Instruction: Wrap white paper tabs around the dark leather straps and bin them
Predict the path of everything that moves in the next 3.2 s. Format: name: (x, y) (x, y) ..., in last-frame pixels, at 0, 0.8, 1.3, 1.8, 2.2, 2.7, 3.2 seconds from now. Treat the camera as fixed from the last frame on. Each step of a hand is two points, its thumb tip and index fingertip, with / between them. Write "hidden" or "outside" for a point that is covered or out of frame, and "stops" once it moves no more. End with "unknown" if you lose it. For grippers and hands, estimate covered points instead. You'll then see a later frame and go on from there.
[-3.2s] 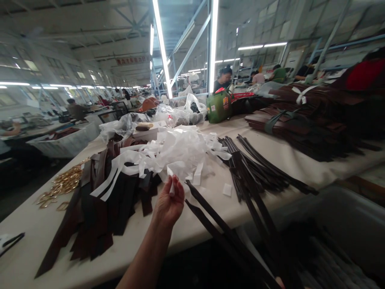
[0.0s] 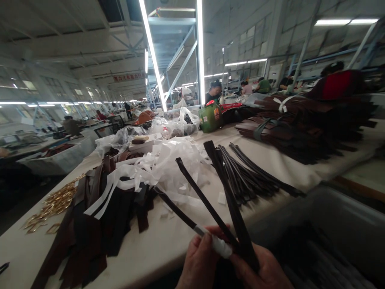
bunch of dark leather straps: hidden outside (361, 288) (254, 236) (202, 211) (189, 219) (191, 219)
white paper strip: (217, 243) outside hidden hidden hidden hidden hidden
white paper strip: hidden (196, 203) (195, 206) (191, 217) (185, 241) (183, 245) (175, 231)
left hand: (212, 232)/(223, 232) (198, 204)/(193, 193) (190, 206)/(193, 209) (186, 212)/(189, 215) (175, 234)/(180, 237) (175, 243)/(180, 243) (173, 240)/(174, 242)

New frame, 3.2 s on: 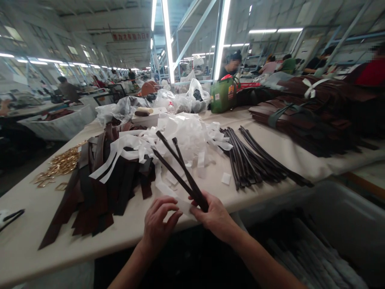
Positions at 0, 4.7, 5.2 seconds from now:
bunch of dark leather straps: (196, 193) outside (336, 256)
white paper strip: (179, 202) outside hidden
left hand: (178, 209)/(179, 211) (170, 181)/(165, 175) (169, 181)/(171, 184)
right hand: (190, 208)/(188, 200) outside unknown

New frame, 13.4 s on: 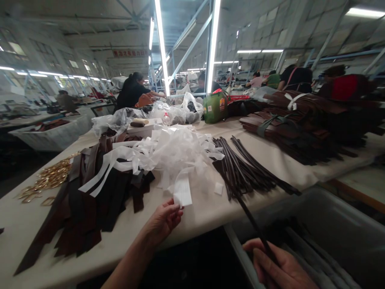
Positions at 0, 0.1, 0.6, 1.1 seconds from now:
bunch of dark leather straps: hidden (243, 226) (201, 191) (228, 183)
white paper strip: (182, 189) (185, 192) (193, 193) (170, 162)
left hand: (182, 205)/(178, 201) (186, 209)/(182, 204) (193, 206)/(194, 208) (91, 161)/(89, 156)

